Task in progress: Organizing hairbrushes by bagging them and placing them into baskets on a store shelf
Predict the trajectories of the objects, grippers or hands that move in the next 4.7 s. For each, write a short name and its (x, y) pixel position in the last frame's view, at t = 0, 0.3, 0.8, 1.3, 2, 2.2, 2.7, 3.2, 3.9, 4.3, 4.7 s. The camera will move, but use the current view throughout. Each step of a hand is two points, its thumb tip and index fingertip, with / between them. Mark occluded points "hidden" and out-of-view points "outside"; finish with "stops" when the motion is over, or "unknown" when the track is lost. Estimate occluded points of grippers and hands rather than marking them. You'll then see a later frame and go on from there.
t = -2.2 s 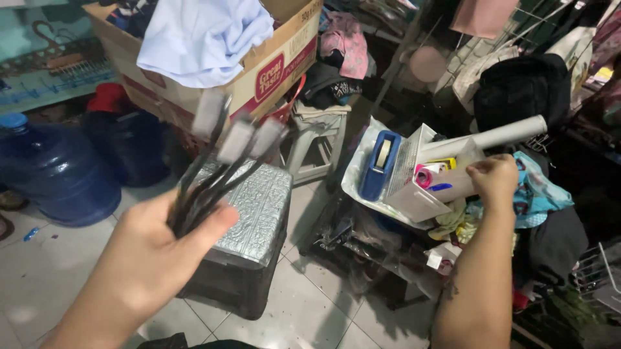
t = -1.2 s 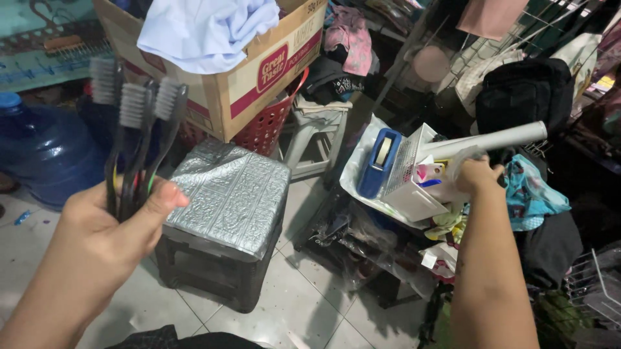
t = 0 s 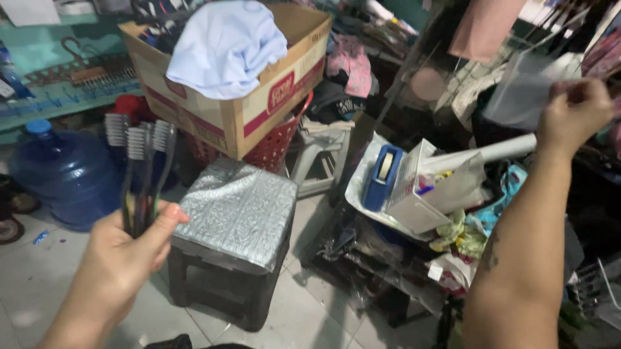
bunch of black toothbrushes: (141, 176) (154, 182) outside hidden outside outside outside outside outside outside outside
clear plastic zip bag: (524, 92) (362, 87) outside outside outside outside outside outside outside outside outside
left hand: (173, 212)/(187, 223) (189, 226)/(186, 211) outside unknown
right hand: (564, 97)/(565, 94) (397, 82)/(401, 85) outside outside outside outside outside outside outside outside outside

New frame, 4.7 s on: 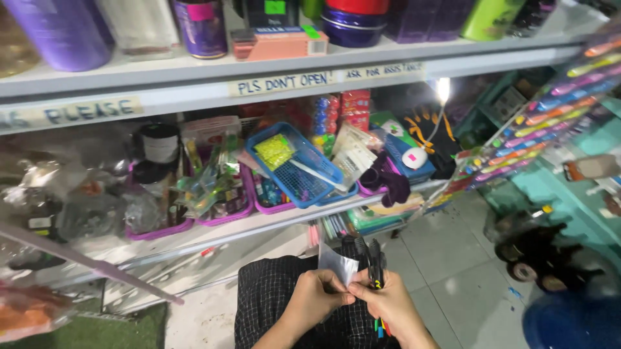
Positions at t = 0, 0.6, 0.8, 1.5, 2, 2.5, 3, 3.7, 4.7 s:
bunch of black toothbrushes: (376, 281) (361, 244) (370, 265) (369, 282) (375, 272) (357, 254) (383, 243) (393, 314) (403, 317)
clear plastic zip bag: (338, 265) (316, 226) (326, 253) (312, 277) (322, 275) (326, 250) (342, 248) (374, 256) (394, 261)
left hand: (352, 300)/(343, 298) (327, 260)/(325, 257) (330, 275)/(329, 269) (336, 294)/(328, 295) (338, 278)/(332, 278) (325, 270)/(319, 266) (321, 268)/(322, 257) (375, 279)/(380, 251) (385, 302)/(397, 268)
right hand: (352, 289)/(355, 284) (339, 255)/(339, 246) (343, 276)/(343, 263) (338, 302)/(342, 293) (349, 282)/(350, 278) (353, 260)/(358, 250) (369, 253)/(372, 247) (380, 300)/(384, 313) (395, 297)/(390, 296)

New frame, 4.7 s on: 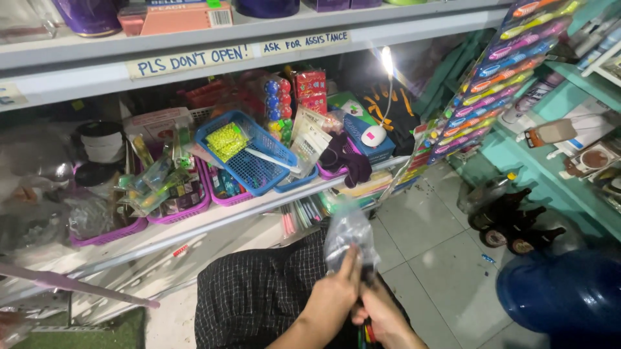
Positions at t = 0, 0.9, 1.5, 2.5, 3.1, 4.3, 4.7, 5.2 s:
bunch of black toothbrushes: (365, 296) (369, 295) (342, 281) (330, 287) (338, 288) (300, 244) (225, 260) (219, 268)
clear plastic zip bag: (349, 242) (333, 258) (327, 273) (317, 285) (336, 286) (303, 237) (224, 255) (220, 261)
white toothbrush: (273, 161) (273, 161) (273, 161) (273, 161) (273, 161) (273, 161) (273, 161) (290, 158)
left hand: (344, 284)/(352, 249) (359, 303)/(367, 265) (370, 319)/(377, 276) (361, 315)/(372, 277) (313, 272)/(293, 258) (267, 230)/(269, 219) (176, 270)/(184, 259) (167, 272)/(177, 269)
right hand: (357, 277)/(353, 277) (373, 305)/(382, 292) (367, 323)/(359, 295) (366, 324)/(356, 303) (373, 318)/(369, 267) (359, 247)/(351, 242) (305, 193)/(302, 177) (305, 169)/(305, 160)

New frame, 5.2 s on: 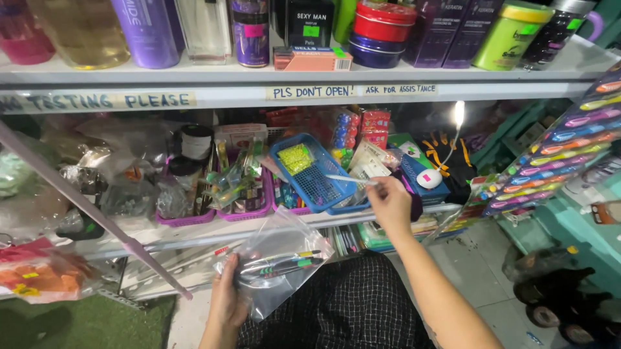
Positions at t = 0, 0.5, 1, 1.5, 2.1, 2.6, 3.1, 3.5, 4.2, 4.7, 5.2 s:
bunch of black toothbrushes: (277, 266) (293, 269) (313, 279) (335, 297) (332, 297) (337, 298) (325, 280) (323, 279) (342, 300) (393, 340) outside
clear plastic zip bag: (278, 260) (294, 264) (315, 272) (341, 295) (339, 295) (341, 294) (327, 275) (327, 272) (344, 292) (392, 330) outside
white toothbrush: (353, 180) (427, 253) (402, 273) (370, 288) (351, 294) (353, 290) (332, 267) (331, 268) (349, 292) (394, 332) (385, 347)
left hand: (235, 259)/(243, 258) (252, 257)/(260, 255) (273, 257)/(280, 256) (303, 268)/(307, 269) (309, 275)/(310, 269) (307, 277)/(310, 267) (296, 267)/(296, 264) (296, 270)/(298, 263) (311, 284)/(312, 279) (356, 341)/(359, 323) (351, 344)/(356, 338)
right hand: (368, 192)/(369, 184) (455, 230)/(448, 220) (408, 292)/(406, 269) (399, 303)/(378, 280) (395, 315)/(378, 296) (399, 314)/(388, 295) (387, 282)/(382, 267) (384, 288)/(387, 255) (395, 296)/(391, 295) (450, 335)/(453, 328) outside/(430, 348)

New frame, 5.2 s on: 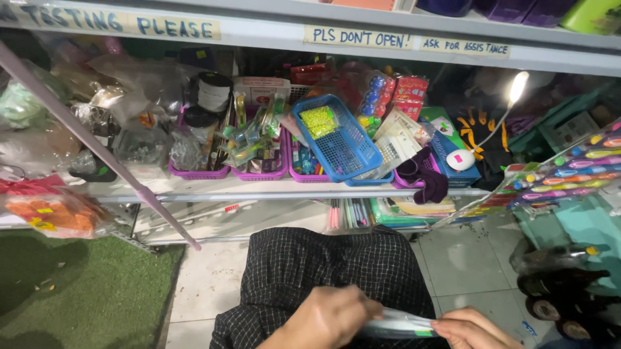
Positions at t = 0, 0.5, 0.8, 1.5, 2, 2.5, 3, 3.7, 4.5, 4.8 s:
bunch of black toothbrushes: (390, 329) (372, 315) (377, 325) (395, 302) (381, 241) (406, 229) (403, 220) (378, 203) (365, 171) (361, 173)
clear plastic zip bag: (393, 324) (374, 314) (377, 319) (397, 297) (384, 236) (399, 222) (397, 212) (374, 193) (365, 159) (364, 154)
left hand: (369, 312)/(375, 308) (386, 324)/(390, 314) (378, 317)/(373, 298) (386, 293)/(381, 292) (369, 228)/(367, 226) (381, 201)/(384, 187) (379, 182)/(378, 187) (358, 163)/(358, 157) (355, 134)/(353, 135) (359, 126)/(356, 118)
right hand: (452, 337)/(441, 325) (401, 348)/(410, 302) (393, 317)/(391, 307) (409, 285)/(411, 276) (406, 244)/(414, 218) (429, 191)/(430, 197) (429, 176)/(431, 188) (410, 174)/(413, 172) (395, 139)/(394, 146) (397, 133)/(397, 134)

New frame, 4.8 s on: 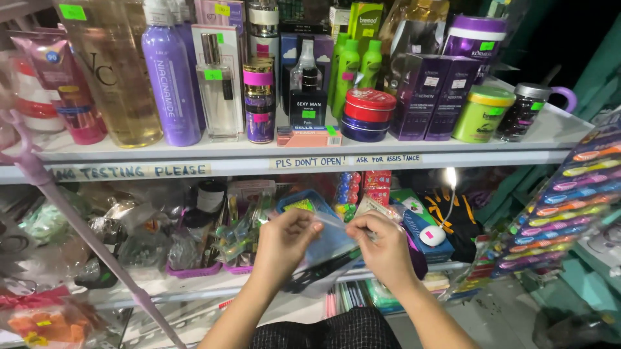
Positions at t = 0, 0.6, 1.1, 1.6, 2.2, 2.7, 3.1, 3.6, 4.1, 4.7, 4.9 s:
bunch of black toothbrushes: (325, 269) (322, 270) (325, 264) (329, 263) (330, 263) (336, 257) (350, 260) (359, 264) (361, 273) (354, 299) (356, 311)
clear plastic zip bag: (326, 252) (321, 255) (322, 250) (328, 250) (329, 254) (331, 251) (350, 256) (359, 264) (361, 273) (348, 296) (349, 306)
left hand: (319, 231)/(316, 225) (315, 232)/(313, 224) (319, 228)/(318, 229) (320, 224)/(319, 224) (328, 231)/(325, 230) (310, 217)/(308, 221) (345, 232)/(342, 217) (358, 242)/(355, 249) (358, 253)/(352, 257) (338, 276)/(335, 278) (328, 293)/(325, 294)
right hand: (350, 233)/(349, 233) (323, 230)/(328, 232) (319, 236)/(327, 231) (328, 233)/(337, 236) (335, 237)/(344, 240) (366, 238)/(368, 232) (365, 233)/(370, 236) (365, 239)/(368, 247) (370, 255)/(370, 255) (374, 274)/(374, 274) (378, 295)/(379, 296)

